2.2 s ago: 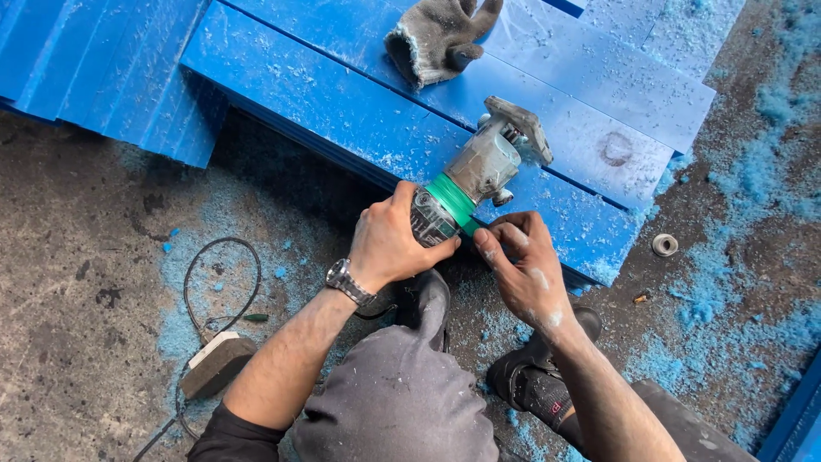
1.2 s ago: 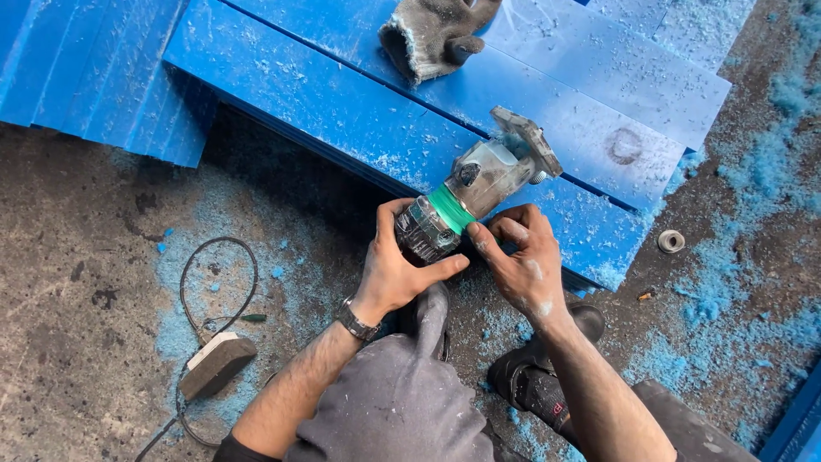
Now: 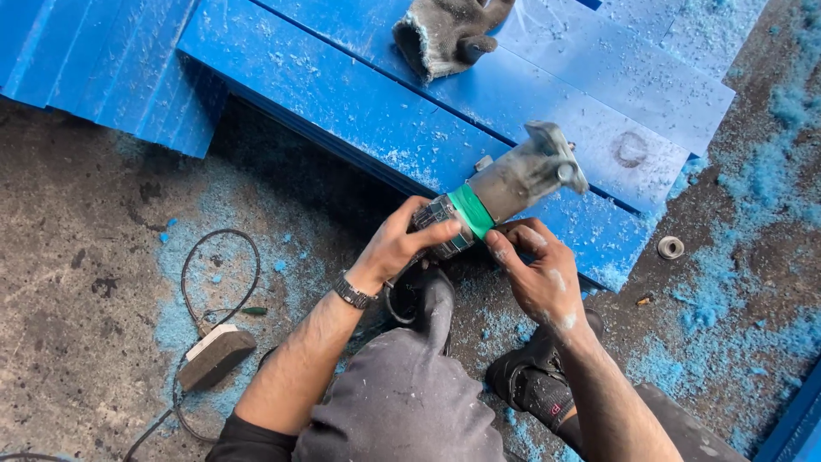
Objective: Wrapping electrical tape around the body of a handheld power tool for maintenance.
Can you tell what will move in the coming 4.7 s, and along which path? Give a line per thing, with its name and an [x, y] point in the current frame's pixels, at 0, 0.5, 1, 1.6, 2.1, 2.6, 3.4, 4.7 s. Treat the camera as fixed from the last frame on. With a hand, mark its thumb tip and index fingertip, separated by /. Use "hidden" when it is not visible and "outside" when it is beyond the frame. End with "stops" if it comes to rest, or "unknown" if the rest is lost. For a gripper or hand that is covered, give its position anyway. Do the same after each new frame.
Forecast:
corded trim router: [494, 195] [491, 186] [464, 168] [465, 165] [460, 161] [473, 177] [456, 149] [469, 146]
roll of green electrical tape: [511, 244] [506, 234] [510, 234] [497, 219] [494, 216] [502, 221] [494, 213] [496, 199]
left hand: [447, 222]/[451, 217] [456, 239]/[437, 183] [444, 228]/[421, 201] [468, 247]/[422, 183] [438, 222]/[407, 193] [414, 192]/[444, 210] [446, 217]/[403, 193] [463, 237]/[415, 167]
right hand: [491, 243]/[500, 248] [487, 228]/[495, 235] [487, 230]/[493, 232] [470, 210]/[489, 218] [476, 216]/[489, 214] [475, 215]/[486, 225] [478, 205]/[488, 210] [471, 189]/[477, 195]

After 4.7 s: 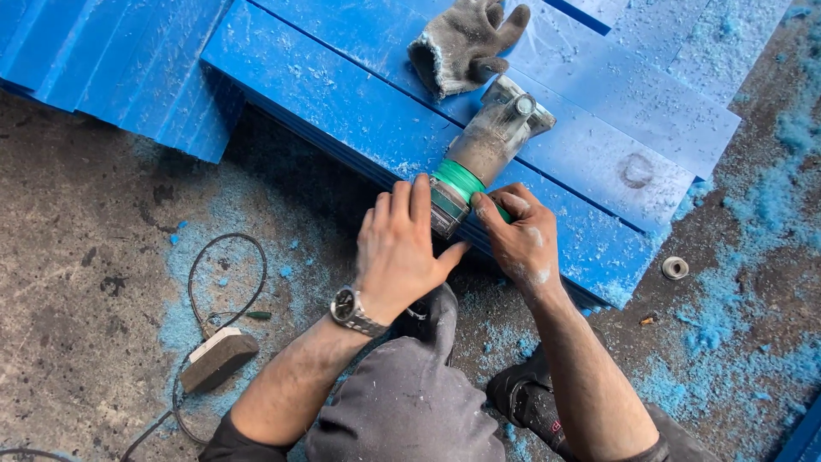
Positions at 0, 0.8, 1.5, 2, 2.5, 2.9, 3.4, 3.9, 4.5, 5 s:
corded trim router: [477, 159] [455, 176] [462, 172] [474, 177] [477, 176] [455, 166] [479, 187] [483, 174] [463, 180] [467, 172]
roll of green electrical tape: [502, 212] [500, 230] [497, 222] [506, 235] [498, 222] [493, 232] [504, 235] [503, 226] [501, 231] [498, 222]
left hand: [469, 249]/[423, 178] [431, 230]/[418, 208] [453, 239]/[407, 193] [441, 224]/[445, 219] [467, 249]/[419, 191] [452, 226]/[408, 197] [436, 219]/[454, 238] [460, 246]/[419, 187] [436, 233]/[438, 231] [462, 247]/[416, 191]
right hand: [478, 201]/[483, 207] [474, 223]/[497, 226] [470, 217]/[499, 223] [484, 229]/[497, 227] [475, 218]/[489, 225] [476, 227]/[490, 228] [481, 227]/[498, 235] [477, 218]/[494, 228] [478, 226]/[495, 232] [473, 215]/[494, 225]

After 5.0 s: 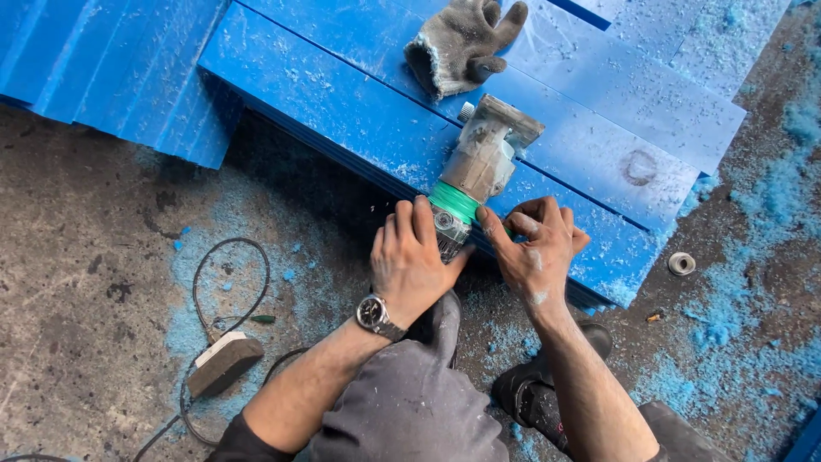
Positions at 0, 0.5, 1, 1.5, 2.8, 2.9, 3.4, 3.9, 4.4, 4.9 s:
corded trim router: [471, 177] [481, 182] [494, 191] [482, 186] [479, 179] [477, 178] [568, 197] [765, 371] [670, 350] [654, 373]
roll of green electrical tape: [503, 226] [514, 237] [521, 239] [512, 236] [509, 229] [493, 231] [611, 332] [746, 443] [686, 373] [686, 360]
left hand: [467, 251]/[420, 197] [456, 242]/[427, 224] [455, 234]/[461, 234] [469, 247]/[428, 208] [470, 246]/[426, 205] [464, 247]/[422, 204] [510, 324]/[467, 228] outside/[625, 392] outside/[609, 360] [638, 343]/[732, 351]
right hand: [477, 220]/[499, 229] [493, 237]/[511, 237] [496, 234]/[524, 233] [488, 231]/[501, 234] [493, 224]/[500, 226] [509, 228]/[501, 227] [616, 363]/[580, 313] outside/[721, 425] [631, 365]/[676, 389] [643, 365]/[618, 351]

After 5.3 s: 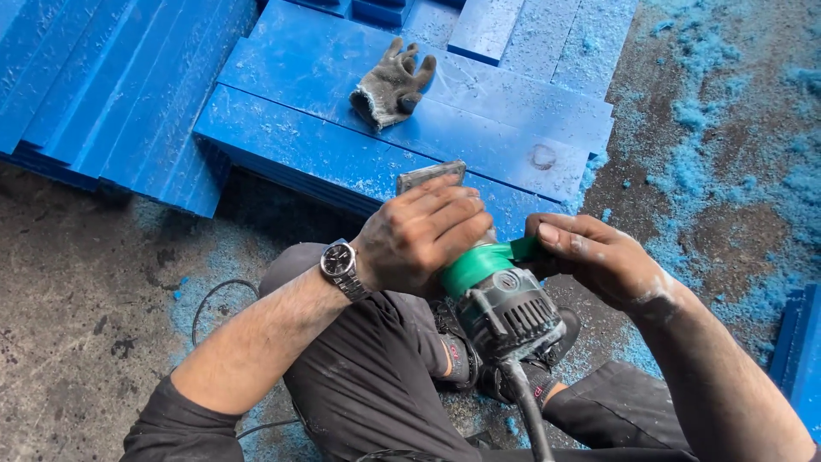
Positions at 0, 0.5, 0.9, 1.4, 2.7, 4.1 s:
corded trim router: [472, 257] [461, 216] [455, 202] [454, 197] [433, 189] [438, 156]
roll of green electrical tape: [529, 250] hidden hidden hidden [466, 227] [453, 201]
left hand: [474, 251]/[490, 223] [473, 268]/[464, 198] [470, 249]/[462, 194] [462, 240]/[446, 171] [443, 221]/[429, 155] [423, 153]/[428, 129]
right hand: [548, 235]/[520, 241] [524, 176]/[515, 161] [518, 200]/[510, 179] [496, 232]/[499, 206] [480, 254]/[482, 221] [443, 217]/[455, 199]

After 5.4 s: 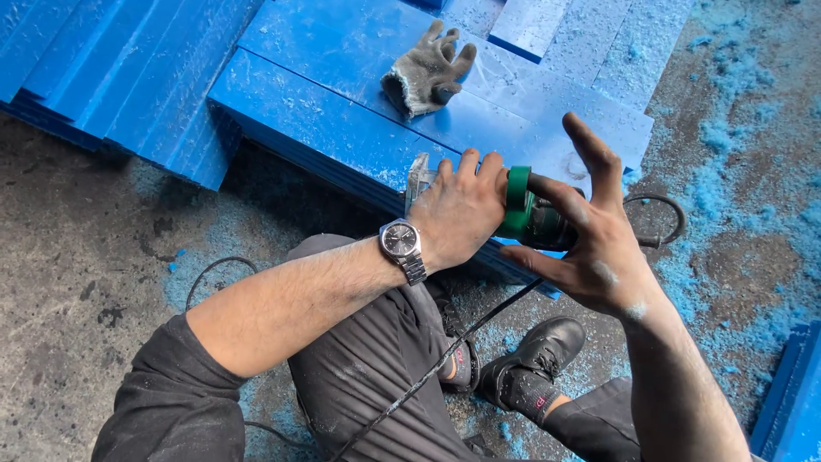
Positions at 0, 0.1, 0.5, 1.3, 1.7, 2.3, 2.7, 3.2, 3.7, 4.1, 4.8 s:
corded trim router: [498, 208] [496, 213] [499, 215] [525, 247] [517, 220] [490, 169] [486, 173] [484, 178] [490, 189] [496, 198] [510, 236]
roll of green electrical tape: [517, 190] [519, 195] [532, 200] [561, 201] [554, 183] [536, 210] [522, 214] [514, 217] [523, 224] [519, 232] [539, 190]
left hand: [492, 206]/[488, 186] [483, 211]/[485, 189] [471, 212]/[481, 183] [481, 234]/[513, 203] [473, 219]/[503, 171] [475, 209]/[467, 152] [469, 209]/[460, 159] [452, 201]/[455, 156] [455, 211]/[462, 169] [463, 215]/[472, 171] [470, 227]/[495, 198]
right hand: [504, 253]/[518, 181] [508, 260]/[518, 180] [532, 257]/[531, 199] [604, 204]/[571, 190] [577, 205]/[564, 173] [530, 246]/[535, 214] [507, 266]/[513, 228] [506, 241]/[549, 229] [511, 253]/[516, 229] [541, 321]/[533, 220] [592, 208]/[555, 166]

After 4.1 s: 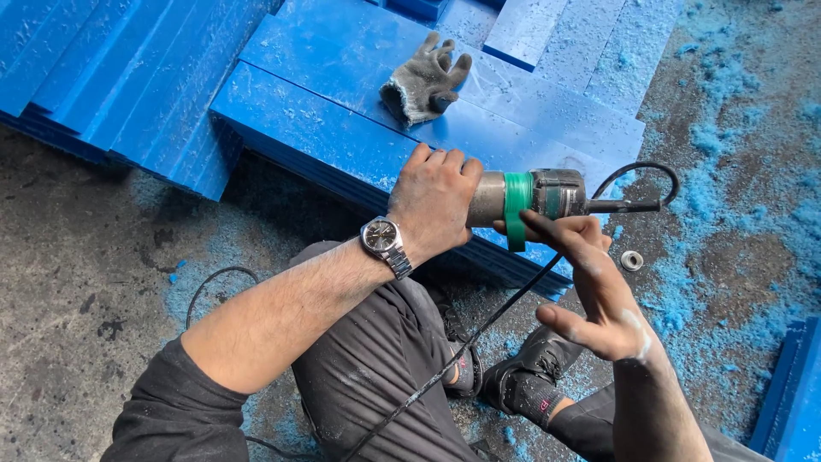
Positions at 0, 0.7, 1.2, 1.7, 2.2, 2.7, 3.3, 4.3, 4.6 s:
corded trim router: [491, 199] [506, 236] [516, 235] [482, 177] [482, 191] [500, 211] [492, 211] [491, 218] [497, 219]
roll of green electrical tape: [516, 232] [534, 190] [566, 172] [511, 215] [528, 206] [539, 209] [529, 219] [523, 237] [532, 240]
left hand: [459, 216]/[467, 173] [467, 228]/[491, 199] [463, 237]/[499, 188] [462, 209]/[461, 155] [459, 217]/[460, 174] [472, 205]/[483, 176] [463, 204]/[471, 176] [467, 206]/[473, 181] [468, 209]/[477, 185]
right hand: [539, 319]/[529, 220] [586, 208]/[549, 167] [567, 237]/[559, 176] [500, 244]/[535, 228] [533, 253]/[564, 248] [537, 244]/[574, 230] [513, 235]/[555, 211] [526, 261]/[535, 205] [529, 264]/[542, 216]

